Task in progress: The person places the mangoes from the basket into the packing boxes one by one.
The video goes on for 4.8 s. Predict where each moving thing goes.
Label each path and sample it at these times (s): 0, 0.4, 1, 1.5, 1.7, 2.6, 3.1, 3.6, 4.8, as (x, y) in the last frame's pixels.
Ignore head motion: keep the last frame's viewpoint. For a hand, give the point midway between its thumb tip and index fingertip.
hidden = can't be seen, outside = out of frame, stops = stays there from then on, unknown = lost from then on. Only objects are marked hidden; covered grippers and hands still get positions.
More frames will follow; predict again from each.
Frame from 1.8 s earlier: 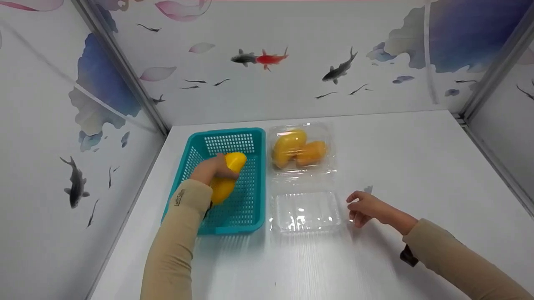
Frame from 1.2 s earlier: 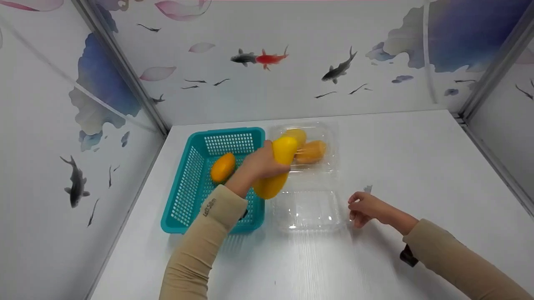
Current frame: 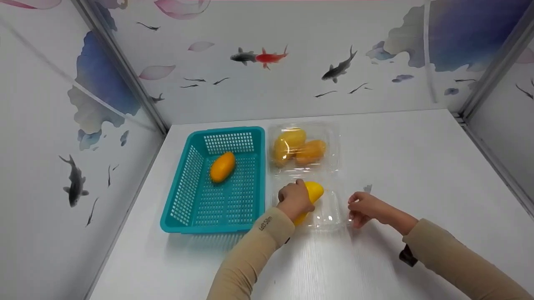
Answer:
small orange mango: (222, 167) (222, 167) (222, 167) (222, 167) (222, 167) (225, 162) (225, 164) (228, 171) (261, 138)
left hand: (308, 197) (308, 198) (307, 200) (305, 183) (290, 167) (232, 154) (231, 163) (231, 172) (264, 148)

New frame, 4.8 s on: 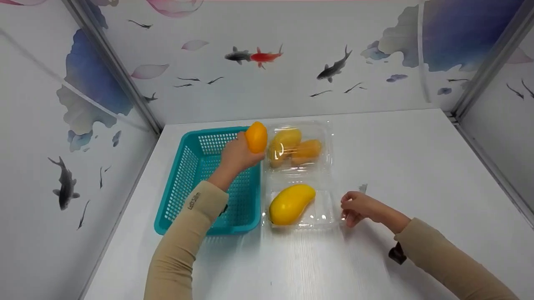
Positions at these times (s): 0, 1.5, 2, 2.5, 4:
large yellow mango: (291, 204) (291, 204) (291, 204) (290, 203) (311, 205)
small orange mango: (256, 138) (324, 205) (324, 205) (323, 208) (341, 210)
clear plastic clamshell box: (302, 206) (302, 206) (302, 206) (306, 206) (325, 205)
left hand: (260, 148) (326, 211) (326, 211) (321, 198) (289, 192)
right hand: (344, 206) (344, 206) (344, 206) (347, 206) (364, 206)

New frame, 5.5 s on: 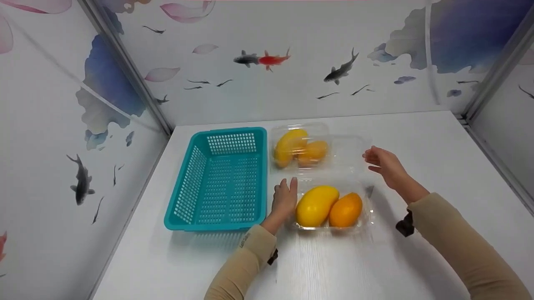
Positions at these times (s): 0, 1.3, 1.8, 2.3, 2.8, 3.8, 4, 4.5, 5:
left hand: (293, 180) (290, 189) (294, 197) (297, 208) (299, 212) (306, 208) (304, 208) (302, 210) (300, 207)
right hand: (369, 152) (374, 201) (375, 210) (372, 219) (371, 219) (370, 212) stops

